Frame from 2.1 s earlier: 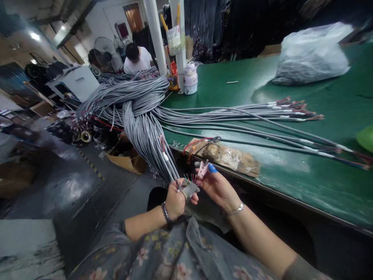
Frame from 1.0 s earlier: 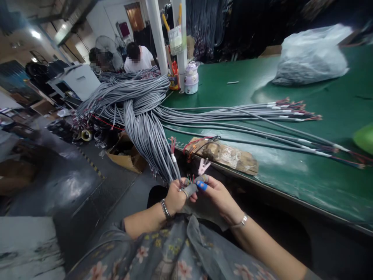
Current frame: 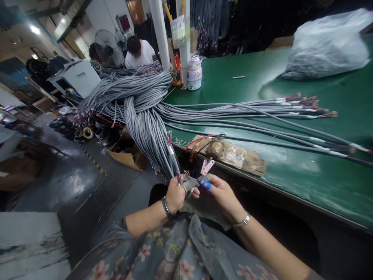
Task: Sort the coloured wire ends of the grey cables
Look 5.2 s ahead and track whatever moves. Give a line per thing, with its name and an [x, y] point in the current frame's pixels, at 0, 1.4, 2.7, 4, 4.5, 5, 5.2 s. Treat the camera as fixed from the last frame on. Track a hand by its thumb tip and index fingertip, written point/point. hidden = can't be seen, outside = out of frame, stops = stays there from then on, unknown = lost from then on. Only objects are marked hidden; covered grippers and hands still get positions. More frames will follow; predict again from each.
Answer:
grey cable with coloured wire ends: [174, 160] [178, 158] [179, 166] [177, 156] [177, 158] [172, 159] [176, 159]
left hand: [198, 178]/[195, 186] [208, 179]/[201, 188] [203, 184]/[198, 191] [207, 178]/[202, 186] [205, 180]/[200, 188] [199, 174]/[196, 180] [201, 175]/[198, 181]
right hand: [201, 182]/[201, 184] [217, 159]/[199, 166] [200, 181]/[199, 184] [215, 160]/[200, 167] [218, 158]/[201, 167] [212, 159]/[201, 165] [212, 159]/[199, 163]

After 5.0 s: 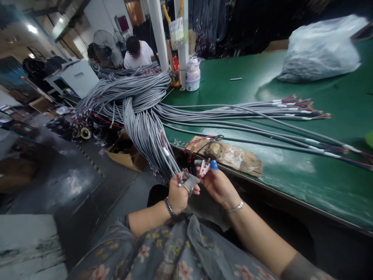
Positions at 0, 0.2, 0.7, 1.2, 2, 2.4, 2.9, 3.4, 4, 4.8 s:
grey cable with coloured wire ends: [185, 176] [186, 177] [186, 181] [175, 181] [171, 184] [164, 192] hidden hidden hidden hidden
grey cable with coloured wire ends: [170, 160] [175, 160] [178, 167] [218, 208] [200, 198] [197, 195] [191, 189] [189, 194] [183, 192] [179, 185]
left hand: [197, 175]/[195, 181] [199, 176]/[197, 182] [200, 183]/[197, 188] [208, 214]/[213, 202] [203, 206]/[203, 196] [187, 206]/[185, 185] [178, 224]/[185, 217] [205, 195]/[204, 202] [201, 193]/[193, 198] [195, 185]/[190, 193]
right hand: [210, 161]/[199, 166] [210, 161]/[198, 164] [219, 165]/[207, 170] [223, 210]/[215, 194] [193, 219]/[192, 217] [218, 203]/[217, 199] [212, 199]/[211, 198] [205, 195]/[202, 197] [199, 189]/[197, 188] [195, 186]/[199, 192]

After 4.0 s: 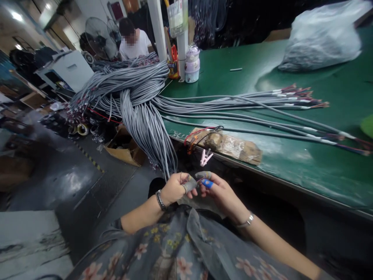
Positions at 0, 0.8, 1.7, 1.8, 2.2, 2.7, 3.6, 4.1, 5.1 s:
grey cable with coloured wire ends: [184, 183] [180, 176] [181, 176] [182, 178] [182, 177] [181, 176] [181, 164] [181, 164] [183, 169]
left hand: [202, 183]/[194, 189] [196, 175]/[190, 183] [201, 182]/[193, 190] [202, 185]/[193, 191] [201, 185]/[192, 191] [199, 183]/[191, 190] [202, 169]/[194, 174] [201, 169]/[195, 174] [205, 173]/[193, 179]
right hand: [200, 179]/[198, 178] [196, 176]/[200, 182] [195, 177]/[195, 179] [196, 174]/[199, 178] [194, 178]/[197, 180] [199, 177]/[198, 178] [210, 150]/[200, 158] [207, 149]/[200, 156] [210, 153]/[201, 159]

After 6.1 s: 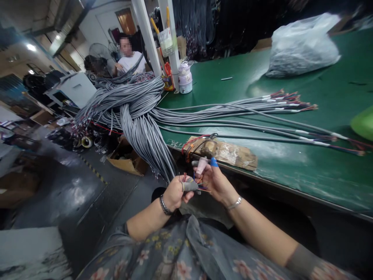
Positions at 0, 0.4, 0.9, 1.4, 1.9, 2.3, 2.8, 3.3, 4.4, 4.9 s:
grey cable with coloured wire ends: [181, 177] [179, 178] [179, 177] [178, 178] [179, 178] [179, 180] [179, 176] [178, 179] [182, 185] [179, 183]
left hand: [199, 184]/[190, 188] [198, 181]/[190, 188] [199, 180]/[191, 186] [195, 176]/[191, 188] [198, 177]/[194, 187] [196, 180]/[191, 191] [198, 174]/[194, 185] [196, 178]/[192, 189] [204, 186]/[202, 202] [196, 182]/[195, 193]
right hand: [210, 157]/[196, 165] [205, 159]/[197, 166] [211, 157]/[198, 164] [207, 161]/[201, 169] [204, 158]/[198, 164] [210, 161]/[198, 170] [209, 159]/[197, 166] [212, 158]/[198, 165] [200, 184]/[201, 187] [194, 180]/[197, 185]

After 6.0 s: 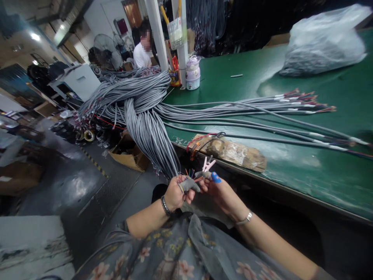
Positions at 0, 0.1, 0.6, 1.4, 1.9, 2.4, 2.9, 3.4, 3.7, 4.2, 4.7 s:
left hand: [194, 179]/[195, 190] [196, 179]/[197, 190] [204, 177]/[204, 189] [203, 182]/[203, 194] [205, 176]/[205, 188] [204, 181]/[204, 191] [204, 175]/[204, 186] [204, 181]/[201, 191] [214, 195]/[202, 201] [208, 185]/[203, 198] [199, 180]/[199, 192]
right hand: [211, 172]/[200, 180] [216, 166]/[202, 173] [211, 155]/[203, 161] [213, 160]/[203, 162] [212, 157]/[201, 163] [215, 156]/[203, 162] [212, 157]/[201, 164] [212, 167]/[200, 174] [200, 185]/[202, 189] [202, 180]/[202, 184] [198, 178]/[200, 182]

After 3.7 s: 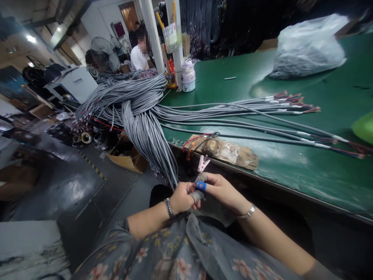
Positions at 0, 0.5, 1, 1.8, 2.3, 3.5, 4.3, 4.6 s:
grey cable with coloured wire ends: [180, 184] [180, 182] [179, 181] [180, 176] stops
left hand: [209, 193]/[199, 200] [204, 184]/[199, 197] [195, 179]/[196, 191] [197, 177]/[197, 190] [202, 177]/[202, 190] [200, 173]/[200, 187] stops
right hand: [196, 184]/[198, 188] [198, 179]/[198, 183] [194, 178]/[196, 181] [217, 161]/[203, 171] [206, 156]/[200, 164] [204, 157]/[199, 164] [208, 158]/[198, 165] [205, 156]/[198, 163]

